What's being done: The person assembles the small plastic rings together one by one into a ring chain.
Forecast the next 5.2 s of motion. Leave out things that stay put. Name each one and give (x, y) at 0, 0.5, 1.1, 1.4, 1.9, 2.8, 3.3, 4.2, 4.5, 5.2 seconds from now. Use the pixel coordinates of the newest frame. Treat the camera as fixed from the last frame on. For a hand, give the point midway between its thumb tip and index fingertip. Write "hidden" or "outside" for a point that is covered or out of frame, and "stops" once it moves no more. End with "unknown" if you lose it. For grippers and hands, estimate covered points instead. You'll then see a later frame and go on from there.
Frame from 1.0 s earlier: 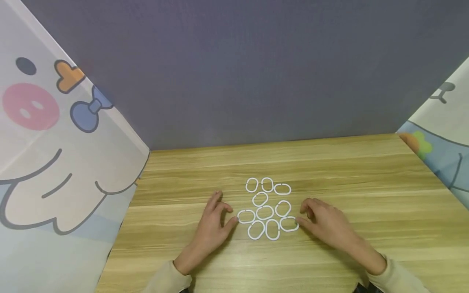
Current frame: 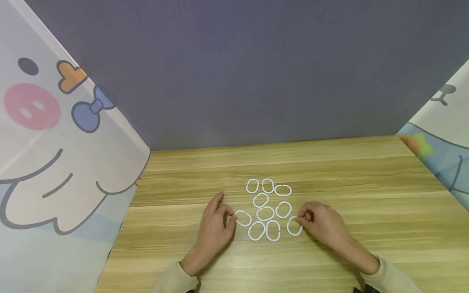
white plastic oval ring: (243, 218) (239, 223) (238, 216) (241, 215) (249, 215) (257, 219) (262, 222) (259, 226) (257, 225) (253, 227)
white plastic oval ring: (295, 226) (297, 228) (295, 222) (291, 218) (283, 217) (272, 221) (271, 220) (268, 213) (265, 212) (263, 215)
left hand: (232, 223) (230, 222) (232, 214) (236, 211) (245, 213) (253, 218) stops
right hand: (301, 224) (302, 224) (300, 218) (298, 214) (288, 213) (274, 216) (274, 214) (277, 213) (275, 215) (272, 221)

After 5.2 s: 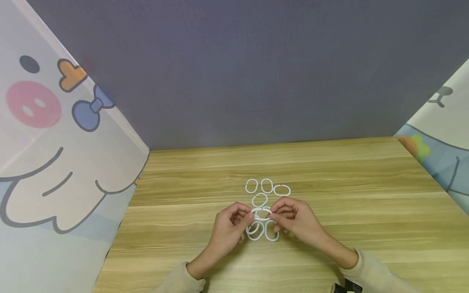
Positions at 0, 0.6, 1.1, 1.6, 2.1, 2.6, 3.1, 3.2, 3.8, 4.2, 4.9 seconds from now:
white plastic oval ring: (252, 226) (248, 222) (243, 217) (242, 217) (242, 216) (241, 217) (241, 216) (241, 216) (240, 215) (241, 217) (245, 220)
white plastic oval ring: (262, 214) (254, 211) (249, 206) (248, 205) (248, 204) (247, 204) (247, 204) (247, 203) (246, 203) (247, 204) (251, 209)
white plastic oval ring: (256, 232) (256, 232) (256, 232) (256, 232) (255, 231) (257, 233) (258, 233) (258, 233) (263, 224) (267, 216) (261, 211)
left hand: (254, 219) (247, 215) (240, 211) stops
right hand: (271, 220) (271, 217) (267, 221) (262, 228) (260, 230) (260, 228) (260, 229) (260, 228) (266, 220) (272, 212) (266, 205)

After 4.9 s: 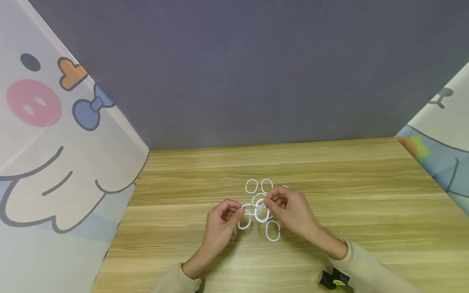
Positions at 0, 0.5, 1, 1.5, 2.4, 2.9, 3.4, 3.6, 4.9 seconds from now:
white plastic oval ring: (245, 221) (247, 222) (247, 222) (247, 222) (245, 221) (247, 226) (249, 232) (256, 232) (254, 239)
white plastic oval ring: (251, 209) (253, 212) (254, 214) (255, 214) (251, 211) (251, 211) (258, 217) (257, 223) (255, 231)
white plastic oval ring: (262, 211) (262, 211) (263, 213) (263, 214) (265, 207) (263, 202) (261, 210) (260, 214) (257, 224)
left hand: (243, 214) (246, 217) (247, 218) (248, 218) (243, 216) (246, 222) (253, 230) (255, 231) (250, 229)
right hand: (266, 205) (266, 207) (266, 207) (266, 209) (271, 206) (272, 206) (270, 216) (270, 221) (269, 233)

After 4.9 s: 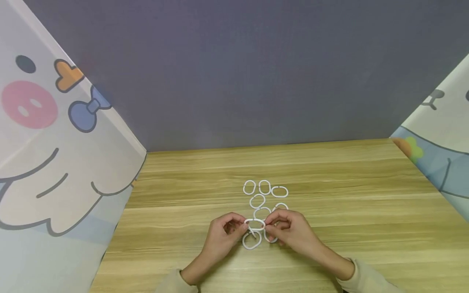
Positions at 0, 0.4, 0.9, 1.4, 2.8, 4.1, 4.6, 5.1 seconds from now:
white plastic oval ring: (271, 233) (271, 233) (271, 233) (271, 232) (274, 227) (267, 211) (261, 215) (261, 218)
right hand: (266, 233) (271, 228) (272, 229) (272, 230) (276, 223) (276, 221) (269, 227) (267, 229)

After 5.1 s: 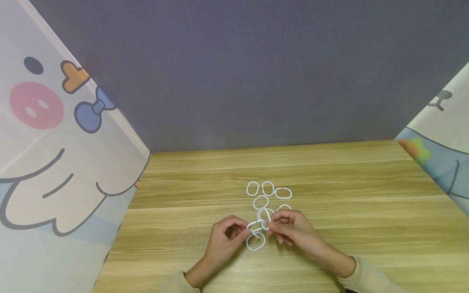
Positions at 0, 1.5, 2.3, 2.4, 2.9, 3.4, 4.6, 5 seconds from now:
white plastic oval ring: (254, 234) (251, 230) (251, 224) stops
white plastic oval ring: (265, 220) (269, 231) (265, 238) (264, 237) (258, 232) stops
left hand: (250, 235) (247, 234) (254, 244) (254, 244) (250, 241) stops
right hand: (271, 230) (276, 229) (271, 238) (270, 239) (270, 233) (279, 218) (288, 211) (290, 214)

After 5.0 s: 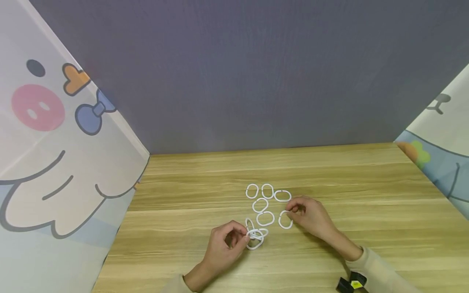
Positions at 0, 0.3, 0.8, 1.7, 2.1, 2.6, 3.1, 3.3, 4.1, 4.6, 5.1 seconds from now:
white plastic oval ring: (255, 234) (255, 234) (255, 234) (254, 235) (255, 234) (256, 234) (258, 234) (258, 234) (258, 234) (258, 236) (267, 235)
white plastic oval ring: (286, 219) (287, 221) (289, 218) (279, 226) (273, 230) (267, 232) (267, 236) (269, 233) (270, 225) (267, 222) (266, 227)
right hand: (289, 216) (290, 217) (290, 214) (281, 221) (273, 225) (267, 227) (267, 230) (269, 226) (277, 223) (277, 225) (274, 230)

